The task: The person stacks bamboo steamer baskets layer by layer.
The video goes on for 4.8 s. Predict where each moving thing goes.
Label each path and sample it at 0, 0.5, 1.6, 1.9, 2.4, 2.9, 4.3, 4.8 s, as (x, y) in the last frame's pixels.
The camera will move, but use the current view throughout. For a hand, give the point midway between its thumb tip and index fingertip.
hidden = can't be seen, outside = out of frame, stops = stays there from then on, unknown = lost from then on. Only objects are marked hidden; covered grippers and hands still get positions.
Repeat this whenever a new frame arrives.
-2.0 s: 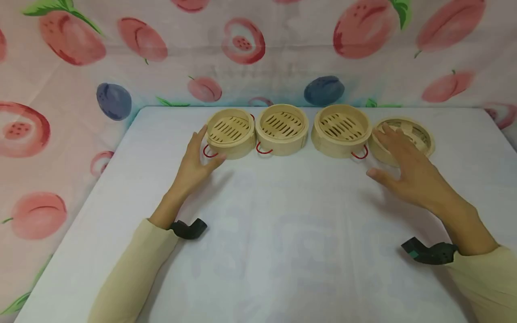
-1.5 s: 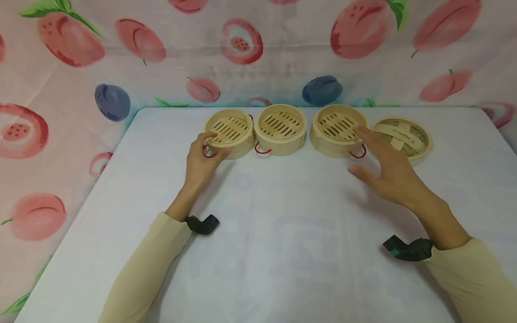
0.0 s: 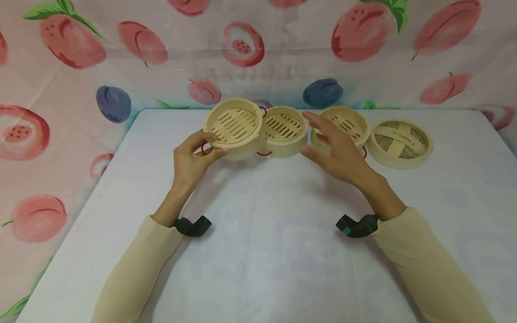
bamboo steamer basket with red handles: (235, 128) (251, 134) (283, 159) (291, 167) (303, 176) (309, 179) stops
left hand: (224, 145) (234, 152) (259, 171) (268, 177) (281, 185) (287, 187) (285, 185) (284, 179)
right hand: (302, 132) (290, 131) (308, 154) (317, 163) (330, 174) (335, 181) stops

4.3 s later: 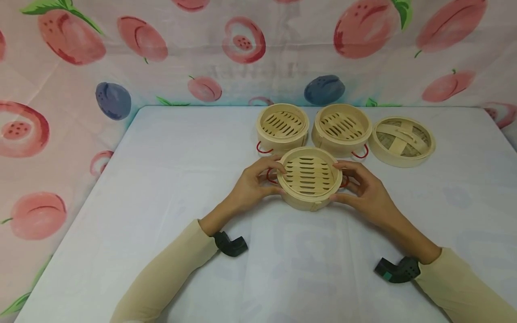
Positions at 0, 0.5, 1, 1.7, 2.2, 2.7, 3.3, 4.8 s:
bamboo steamer basket with red handles: (283, 127) (283, 127) (283, 127) (286, 128) (284, 128) (284, 125) (280, 118) (295, 146)
left hand: (286, 183) (285, 177) (266, 141) (275, 138) (272, 137) (271, 134) (267, 130) (276, 157)

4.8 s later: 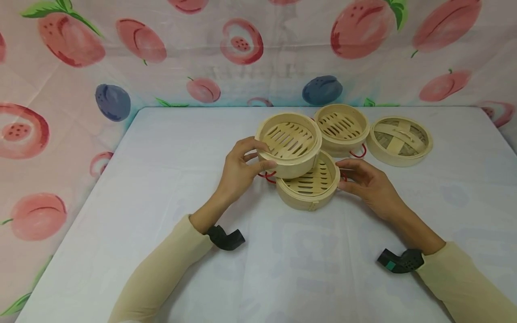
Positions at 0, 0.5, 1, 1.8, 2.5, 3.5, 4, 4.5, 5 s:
bamboo steamer basket with red handles: (308, 182) (309, 187) (308, 192) (309, 201) stops
bamboo steamer basket with red handles: (288, 144) (296, 150) (301, 155) (307, 158) (309, 162) stops
left hand: (274, 157) (279, 162) (284, 166) (289, 169) (290, 174) (290, 177) (289, 173) (286, 169) (290, 174)
right hand: (339, 175) (339, 174) (340, 172) (343, 154) (340, 157) (341, 166) (341, 160) stops

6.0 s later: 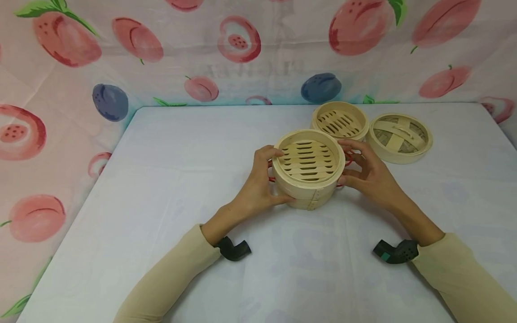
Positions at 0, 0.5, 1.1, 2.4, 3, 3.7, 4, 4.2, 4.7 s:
right hand: (339, 160) (338, 161) (338, 161) (344, 154) (358, 144) (354, 139) (350, 138) (350, 140) (363, 132)

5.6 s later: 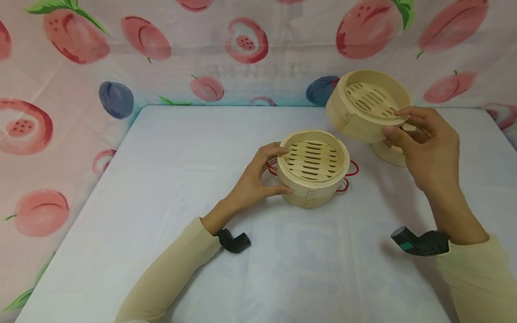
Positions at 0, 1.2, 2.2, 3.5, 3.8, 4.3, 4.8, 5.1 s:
bamboo steamer basket with red handles: (313, 163) (311, 173) (311, 182) (311, 188) stops
bamboo steamer basket with red handles: (369, 106) (329, 134) (320, 143) (317, 148) stops
left hand: (290, 171) (286, 163) (282, 157) stops
right hand: (389, 121) (361, 145) (353, 153) (347, 165) (346, 165) (350, 155) stops

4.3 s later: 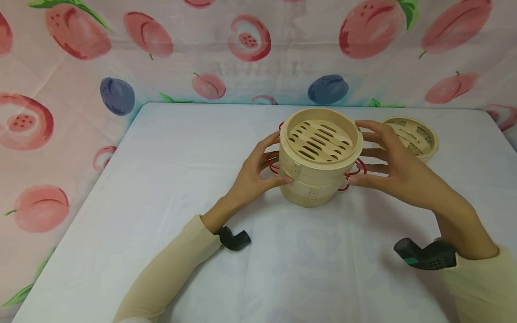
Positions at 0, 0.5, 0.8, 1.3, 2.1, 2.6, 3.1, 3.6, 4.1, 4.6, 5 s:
right hand: (353, 153) (353, 152) (353, 151) (355, 148) (357, 144) (355, 143) (354, 142) (354, 141) (354, 141) (355, 142) (366, 136)

